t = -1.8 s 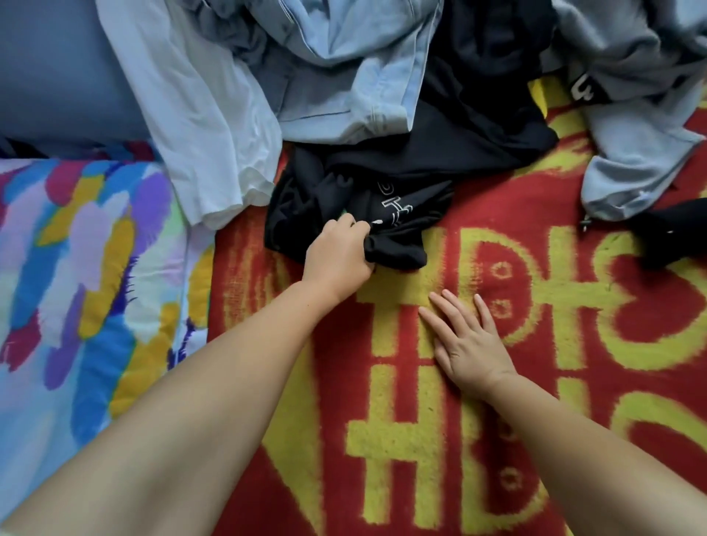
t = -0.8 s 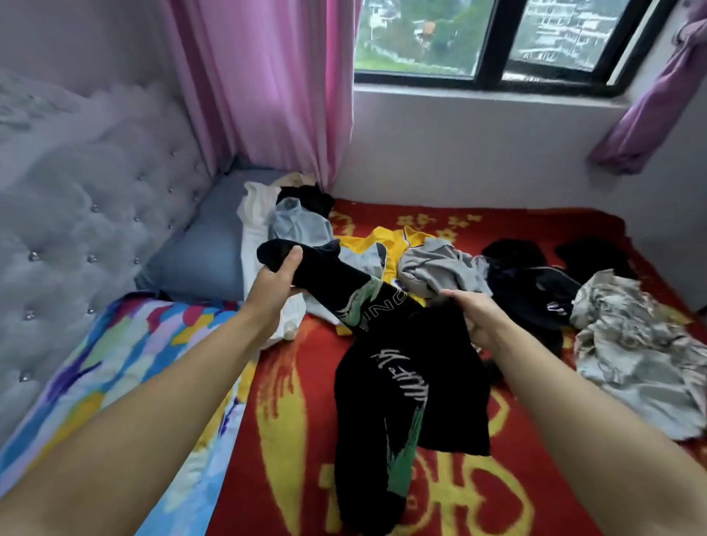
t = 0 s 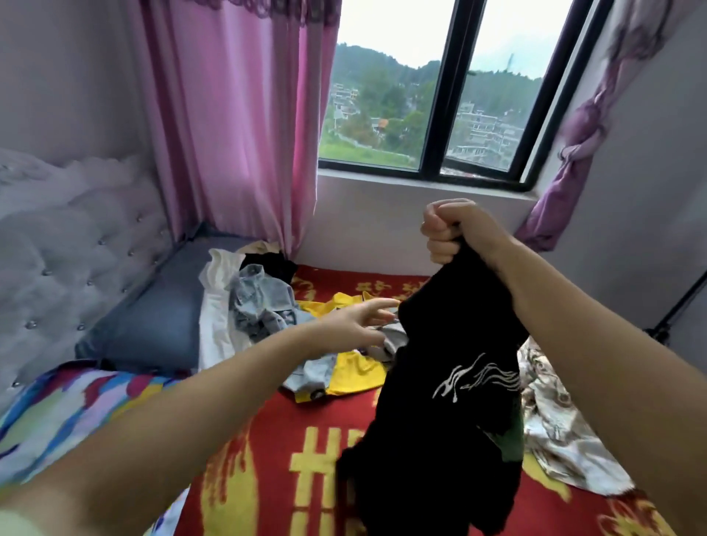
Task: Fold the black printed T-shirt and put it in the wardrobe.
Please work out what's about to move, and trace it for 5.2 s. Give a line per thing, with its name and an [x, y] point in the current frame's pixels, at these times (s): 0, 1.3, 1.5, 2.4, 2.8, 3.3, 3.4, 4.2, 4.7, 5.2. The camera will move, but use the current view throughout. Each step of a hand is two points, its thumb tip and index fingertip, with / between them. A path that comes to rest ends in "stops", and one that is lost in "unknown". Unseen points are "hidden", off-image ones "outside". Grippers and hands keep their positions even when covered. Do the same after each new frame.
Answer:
black printed T-shirt: [447, 403] [426, 359] [414, 386] [419, 353] [406, 361] [363, 380] [371, 375] [341, 358] [359, 288] [324, 438]
left hand: [383, 336]/[398, 306] [340, 308]/[329, 308] [339, 300]/[332, 293] [307, 208]/[319, 221] [331, 243]/[337, 241] [385, 252]/[408, 241] [387, 238]/[388, 212] [357, 162]/[353, 175] [304, 157]/[311, 147] [207, 514]/[236, 514]
right hand: [433, 229]/[442, 227] [504, 209]/[491, 214] [510, 255]/[502, 259] [543, 221]/[530, 230] [518, 237]/[519, 255] [404, 268]/[391, 228] [409, 251]/[386, 223] [422, 368]/[414, 370] [471, 278]/[464, 272] [418, 503]/[398, 487]

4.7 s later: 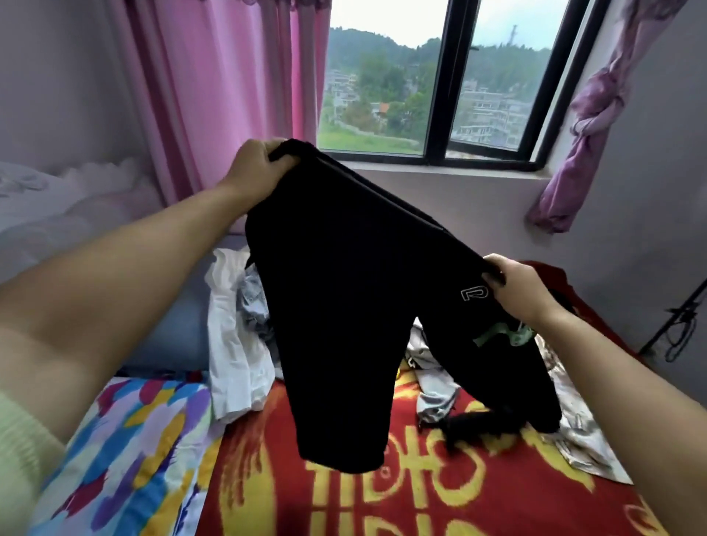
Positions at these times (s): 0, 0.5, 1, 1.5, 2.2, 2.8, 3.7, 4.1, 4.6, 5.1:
black printed T-shirt: [365, 293] [337, 452] [338, 487] [349, 481] [366, 510] [360, 511] [348, 502] [356, 509] [366, 518] [341, 479]
left hand: [297, 158]/[304, 148] [220, 535]/[250, 533] outside/[386, 521] outside/[380, 523] outside outside/[328, 518] outside/[371, 530] outside outside outside
right hand: [483, 276]/[476, 271] [438, 513]/[417, 496] [473, 500]/[468, 492] [455, 407]/[453, 404] [529, 472]/[531, 464] [395, 416]/[390, 407] [365, 444]/[360, 423] [509, 479]/[524, 462] [517, 484]/[525, 481] [351, 448]/[357, 423]

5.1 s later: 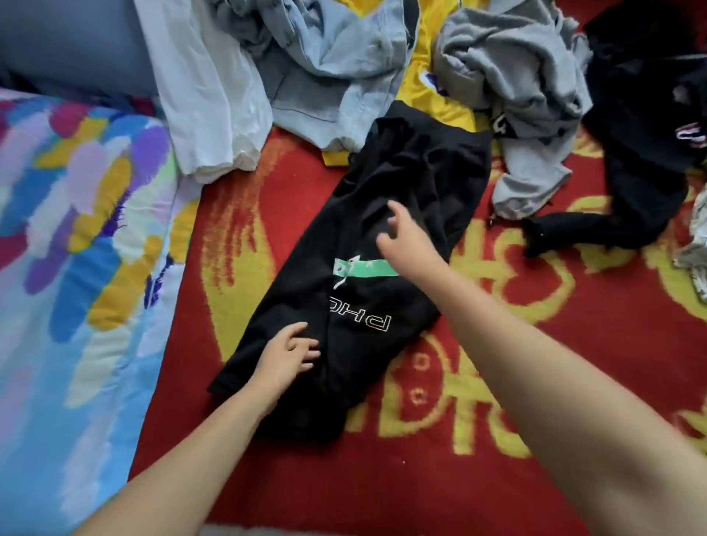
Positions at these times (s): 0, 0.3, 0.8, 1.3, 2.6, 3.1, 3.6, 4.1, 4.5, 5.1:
black printed T-shirt: [359, 271] [363, 264] [351, 360] [361, 296] [381, 310] [376, 310] [378, 312] [382, 304] [389, 286] outside
left hand: [306, 344]/[311, 326] [262, 355]/[247, 325] [248, 520]/[248, 522] [305, 315]/[303, 305] [363, 252]/[364, 221] [329, 267]/[322, 239] [292, 314]/[289, 287] [328, 345]/[370, 312] [332, 291]/[385, 252] outside
right hand: [378, 234]/[392, 200] [359, 428]/[323, 379] [371, 521]/[343, 521] [392, 366]/[401, 319] [425, 269]/[439, 241] [445, 303]/[463, 279] [445, 364]/[461, 336] [410, 366]/[392, 314] [441, 311]/[409, 260] outside

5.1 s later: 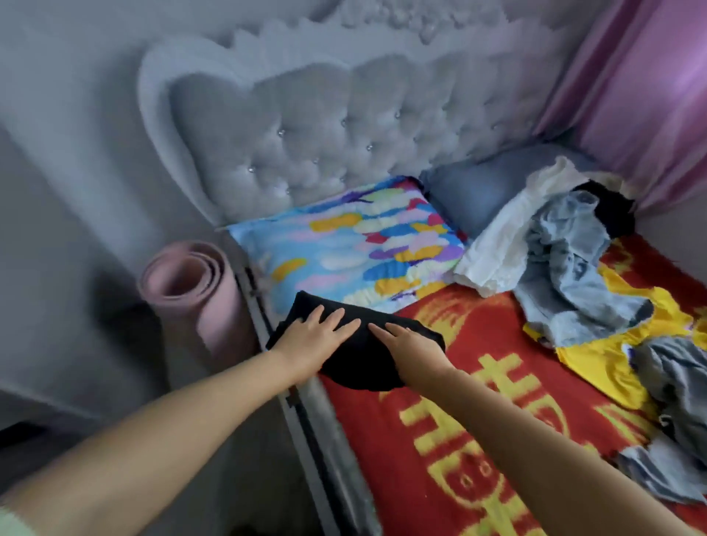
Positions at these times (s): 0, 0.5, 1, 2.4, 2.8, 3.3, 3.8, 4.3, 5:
black printed T-shirt: [359, 348] outside outside outside outside outside outside stops
left hand: [311, 340]/[356, 312] outside outside outside outside outside outside outside outside
right hand: [399, 357]/[371, 315] outside outside outside outside outside outside outside outside

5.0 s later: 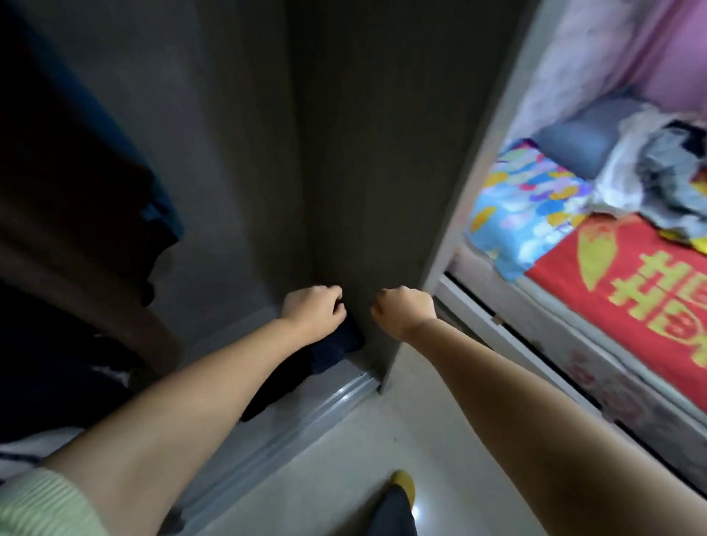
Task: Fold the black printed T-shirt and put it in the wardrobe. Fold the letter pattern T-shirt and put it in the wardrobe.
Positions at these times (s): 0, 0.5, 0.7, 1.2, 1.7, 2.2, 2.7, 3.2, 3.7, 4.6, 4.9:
left hand: [342, 300]/[337, 300] [657, 345]/[634, 325] outside outside outside outside outside outside outside outside outside
right hand: [374, 300]/[380, 302] [695, 375]/[696, 371] outside outside outside outside outside outside outside outside outside

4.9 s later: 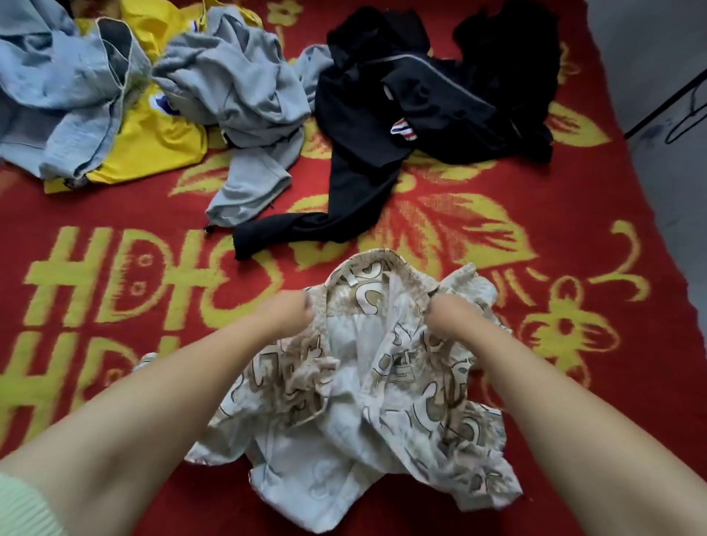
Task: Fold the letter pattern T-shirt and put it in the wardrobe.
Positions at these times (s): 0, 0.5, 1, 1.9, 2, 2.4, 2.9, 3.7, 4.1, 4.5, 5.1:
beige letter pattern shirt: [359, 387] [364, 386] [264, 302] hidden hidden hidden outside outside outside hidden hidden
left hand: [309, 310]/[301, 316] [290, 296]/[297, 296] outside/[51, 43] unknown
right hand: [438, 320]/[435, 328] [397, 278]/[394, 271] outside/[404, 19] unknown

